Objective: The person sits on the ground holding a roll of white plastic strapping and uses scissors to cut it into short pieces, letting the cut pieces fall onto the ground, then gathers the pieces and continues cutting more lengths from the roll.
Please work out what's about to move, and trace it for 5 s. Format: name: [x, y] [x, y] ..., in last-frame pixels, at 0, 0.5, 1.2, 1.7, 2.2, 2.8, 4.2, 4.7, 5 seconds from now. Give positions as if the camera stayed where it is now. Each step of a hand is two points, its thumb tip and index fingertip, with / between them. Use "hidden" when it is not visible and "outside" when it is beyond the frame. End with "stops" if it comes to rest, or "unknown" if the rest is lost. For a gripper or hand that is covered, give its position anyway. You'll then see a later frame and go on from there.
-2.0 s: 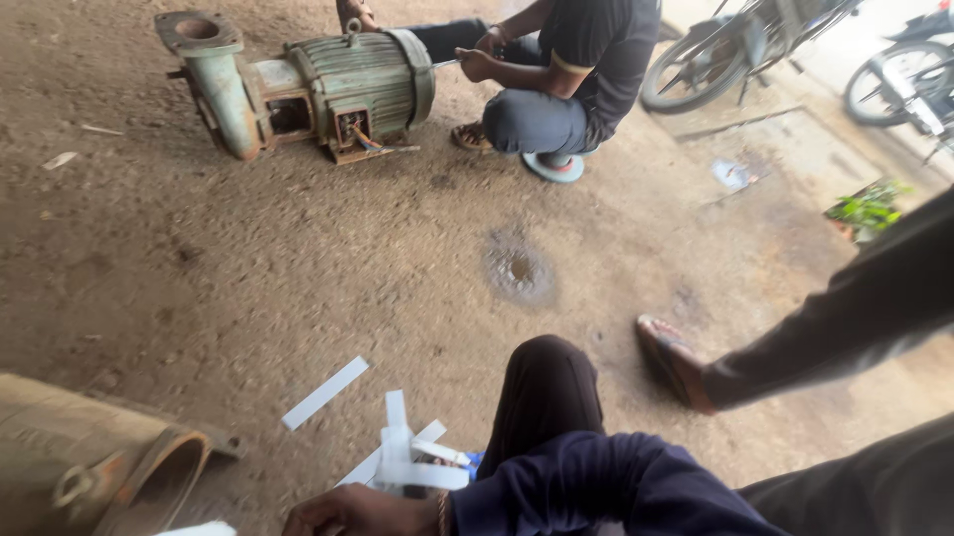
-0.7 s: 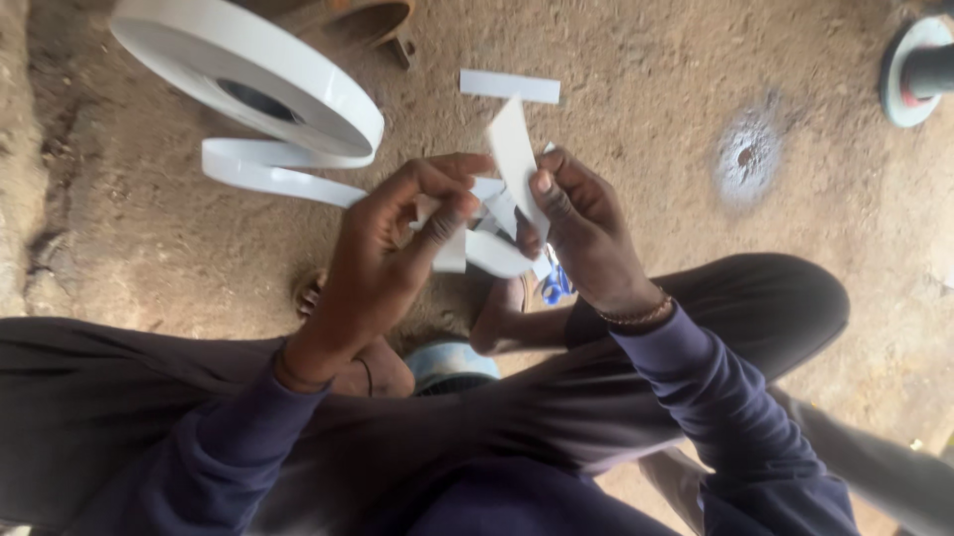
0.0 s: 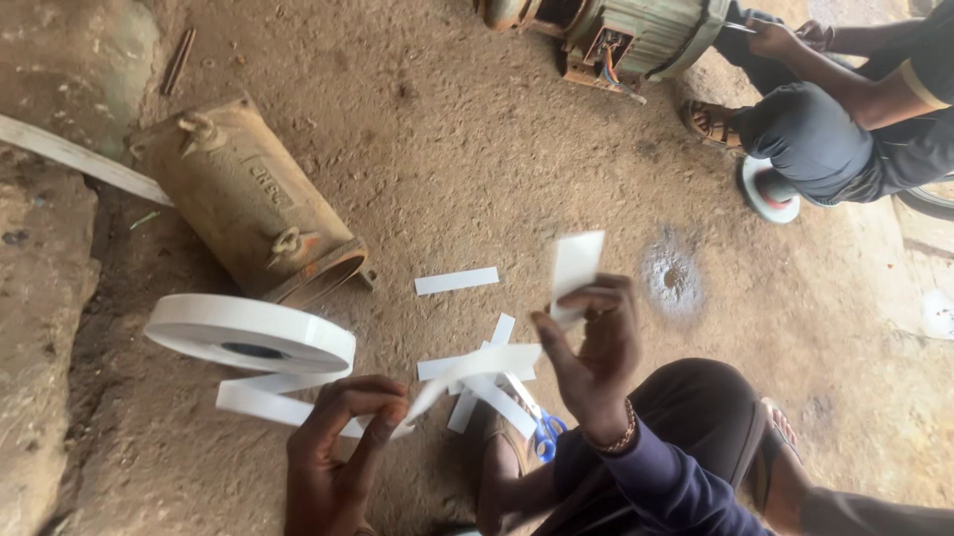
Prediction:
roll of white plastic strapping: [250, 339] [253, 346] [246, 338] [246, 338] [250, 341] [249, 339] [246, 340] [247, 338] [244, 320]
short white plastic strip: [455, 372] [371, 422] [409, 450] [417, 454] [419, 443] [418, 446] [416, 452] [418, 448] [358, 422]
left hand: [397, 412]/[400, 410] [374, 418]/[376, 410] [398, 404]/[371, 380] [409, 413]/[380, 395] [401, 406]/[380, 394] [406, 413]/[385, 404] [404, 414]/[388, 403] [397, 410]/[384, 398] [285, 372]/[266, 371]
right hand: [531, 319]/[554, 309] [426, 435]/[418, 430] [438, 456]/[425, 416] [422, 466]/[419, 434] [441, 441]/[429, 432] [436, 465]/[432, 455] [436, 491]/[411, 458] [432, 477]/[425, 449] [434, 467]/[431, 455]

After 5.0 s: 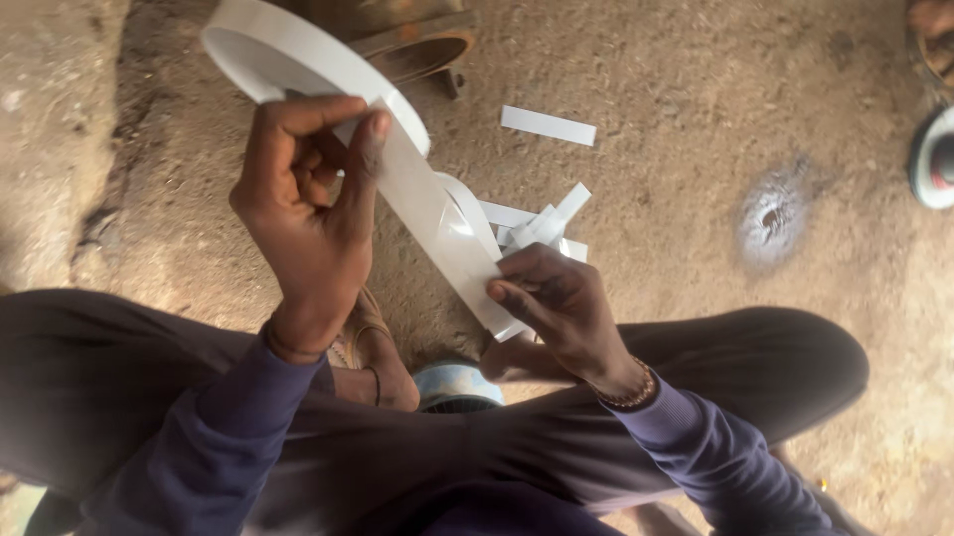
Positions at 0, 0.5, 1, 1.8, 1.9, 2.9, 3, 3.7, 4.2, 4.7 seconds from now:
blue-handled scissors: [602, 307] [602, 307] [602, 307] [602, 307] [602, 307] [602, 307] [602, 307] [602, 307] [602, 307] [574, 289]
roll of white plastic strapping: [310, 71] [304, 65] [265, 45] [337, 72] [338, 72] [327, 79] [321, 84] [323, 89] [332, 113] [321, 111]
short white plastic strip: [440, 223] [433, 224] [449, 195] [399, 206] [403, 207] [419, 267] [432, 293] [392, 264] [410, 243] [410, 226]
left hand: [381, 130]/[361, 118] [368, 122]/[344, 104] [362, 90]/[343, 61] [288, 106]/[259, 104] [289, 109]/[258, 103] [422, 250]/[423, 178] [431, 291]/[445, 238] [447, 290]/[441, 276] [470, 237]/[461, 232] [480, 213]/[466, 210]
right hand: [498, 300]/[494, 287] [502, 311]/[491, 286] [509, 245]/[498, 247] [482, 255]/[477, 259] [484, 255]/[478, 260] [469, 284]/[467, 280] [465, 296]/[463, 293] [486, 281]/[484, 262] [574, 263]/[580, 252] [546, 314]/[583, 295]

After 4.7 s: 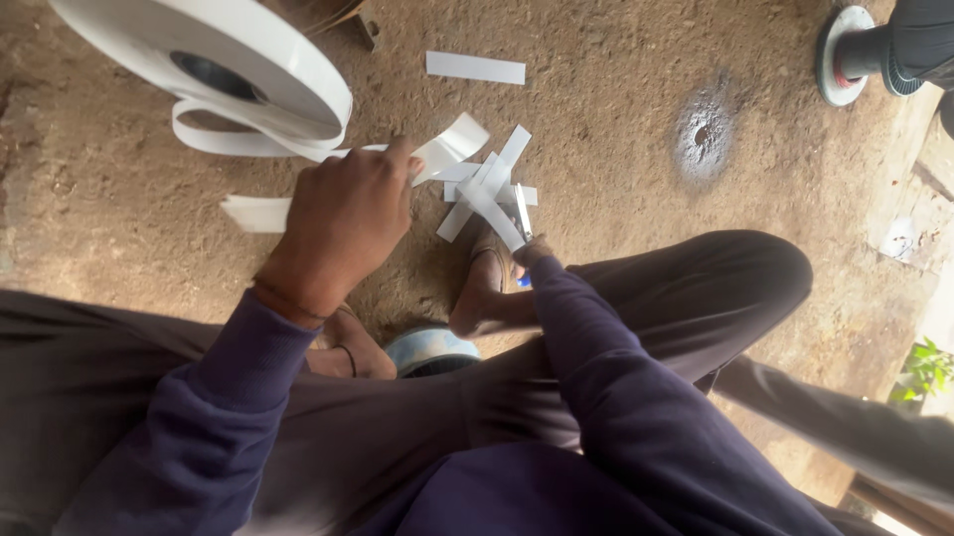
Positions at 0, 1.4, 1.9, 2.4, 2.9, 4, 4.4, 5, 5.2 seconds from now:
blue-handled scissors: [526, 231] [544, 122] [493, 133] [450, 219] [435, 225] [439, 227] [441, 227] [449, 225] [452, 220]
roll of white plastic strapping: [209, 71] [205, 65] [216, 59] [197, 52] [219, 73] [225, 92] [223, 92] [218, 74] [218, 74]
short white plastic strip: [343, 191] [382, 145] [334, 117] [303, 105] [344, 142] [350, 153] [347, 153] [346, 155] [343, 146]
left hand: [415, 164]/[400, 165] [381, 139]/[372, 154] [344, 106]/[334, 143] [320, 97]/[314, 137] [363, 128]/[351, 161] [373, 142]/[368, 145] [373, 144]/[362, 152] [377, 147]/[372, 156] [364, 135]/[365, 157]
right hand: [505, 267]/[538, 242] [552, 165]/[534, 150] [511, 216]/[471, 161] [466, 270]/[453, 256] [442, 277]/[432, 253] [439, 275]/[433, 249] [438, 277]/[435, 251] [440, 275]/[439, 248] [437, 253]/[440, 216]

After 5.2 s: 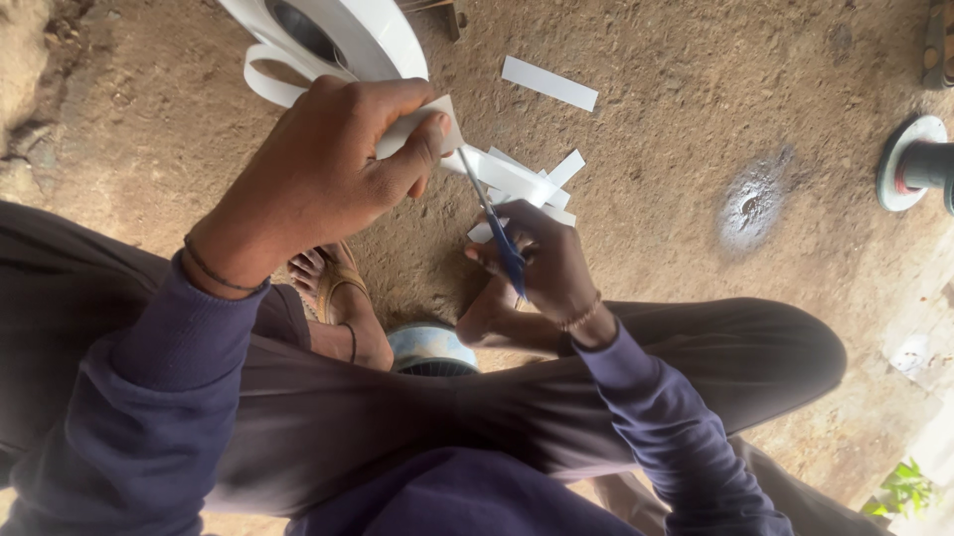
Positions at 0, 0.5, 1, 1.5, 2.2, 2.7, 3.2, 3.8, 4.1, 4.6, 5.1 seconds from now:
blue-handled scissors: [496, 228] [496, 277] [516, 284] stops
roll of white plastic strapping: [328, 33] [328, 33] [328, 33] [328, 33] outside outside outside outside outside outside outside
short white plastic strip: [420, 130] [445, 131] [465, 232] [299, 164] [405, 121] [429, 141] [423, 127] [447, 117] [423, 112] [448, 167] [473, 188]
short white plastic strip: hidden hidden [486, 226] hidden hidden outside outside outside outside hidden hidden
left hand: [445, 124]/[437, 145] [464, 130]/[470, 144] [474, 234]/[483, 225] [439, 156]/[436, 150] [412, 118]/[403, 109] [436, 99]/[433, 101] [383, 45]/[379, 37] [461, 147]/[430, 69] [434, 89]/[381, 4] [431, 101]/[428, 76] [474, 142]/[482, 135]
right hand: [473, 257]/[484, 221] [519, 293]/[511, 256] [510, 233]/[500, 218] [624, 154]/[643, 148] [521, 163]/[549, 153] [617, 58]/[624, 61] [479, 228]/[477, 226] [479, 218]/[496, 150] [473, 216]/[475, 205] [481, 278]/[486, 218] [484, 213]/[479, 206]

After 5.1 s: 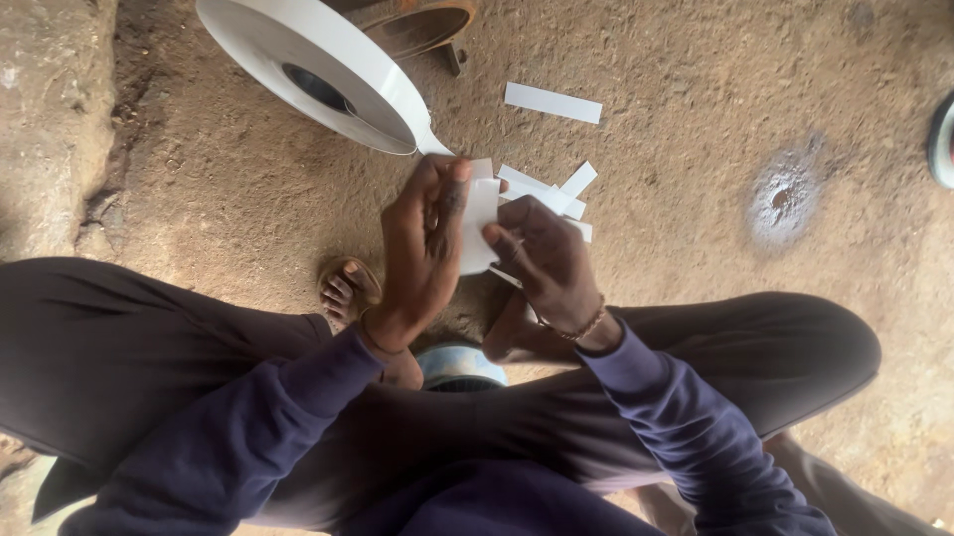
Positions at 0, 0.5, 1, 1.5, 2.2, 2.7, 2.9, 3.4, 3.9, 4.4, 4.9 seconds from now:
roll of white plastic strapping: [313, 77] [319, 79] [311, 76] [313, 77] [378, 89] [378, 91] [382, 80] [379, 76] [324, 51] [343, 44] [413, 124]
short white plastic strip: [477, 216] [491, 212] [492, 218] [493, 220] [427, 167] [422, 164] [419, 161] [420, 158] [500, 263] [465, 243] [429, 274]
left hand: [470, 176]/[480, 168] [487, 170]/[469, 140] [485, 172]/[470, 149] [480, 165]/[470, 145] [342, 52]/[313, 56] [322, 47]/[290, 39] [322, 41]/[294, 46] [325, 41]/[300, 43] [484, 300]/[500, 224] [457, 292]/[476, 274] [409, 243]/[417, 249]
right hand: [491, 238]/[487, 232] [500, 243]/[501, 237] [502, 251]/[503, 248] [500, 253]/[503, 250] [512, 243]/[499, 253] [513, 241]/[504, 254] [513, 244]/[505, 253] [512, 244]/[505, 250] [490, 272]/[492, 267] [515, 289]/[507, 268] [473, 266]/[476, 256]

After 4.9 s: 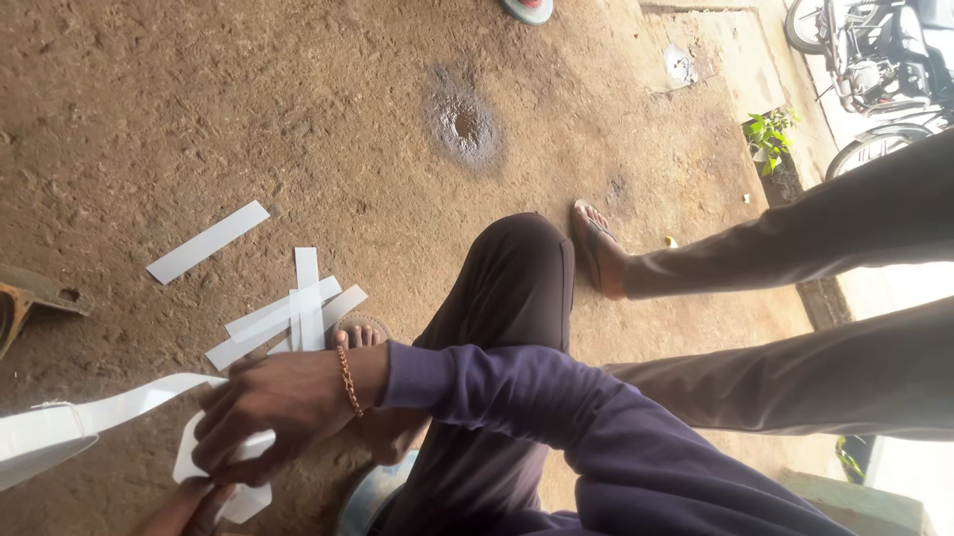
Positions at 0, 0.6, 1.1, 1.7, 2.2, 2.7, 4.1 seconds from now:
blue-handled scissors: hidden [336, 399] [324, 400] [316, 408] [318, 332] [164, 517] [180, 488]
roll of white plastic strapping: [37, 444] [39, 442] outside outside outside outside outside
short white plastic strip: [238, 499] [178, 434] [130, 452] [95, 458] [62, 466] outside [35, 503]
left hand: [214, 476]/[230, 467] [165, 460]/[177, 450] [134, 466]/[143, 465] [106, 462]/[118, 471] [79, 468]/[93, 475] outside [57, 482]/[90, 486]
right hand: [229, 489]/[228, 474] [327, 373]/[323, 357] [334, 376]/[331, 349] [332, 393]/[339, 382] [318, 340]/[322, 324] [268, 507]/[208, 490] [244, 514]/[218, 480]

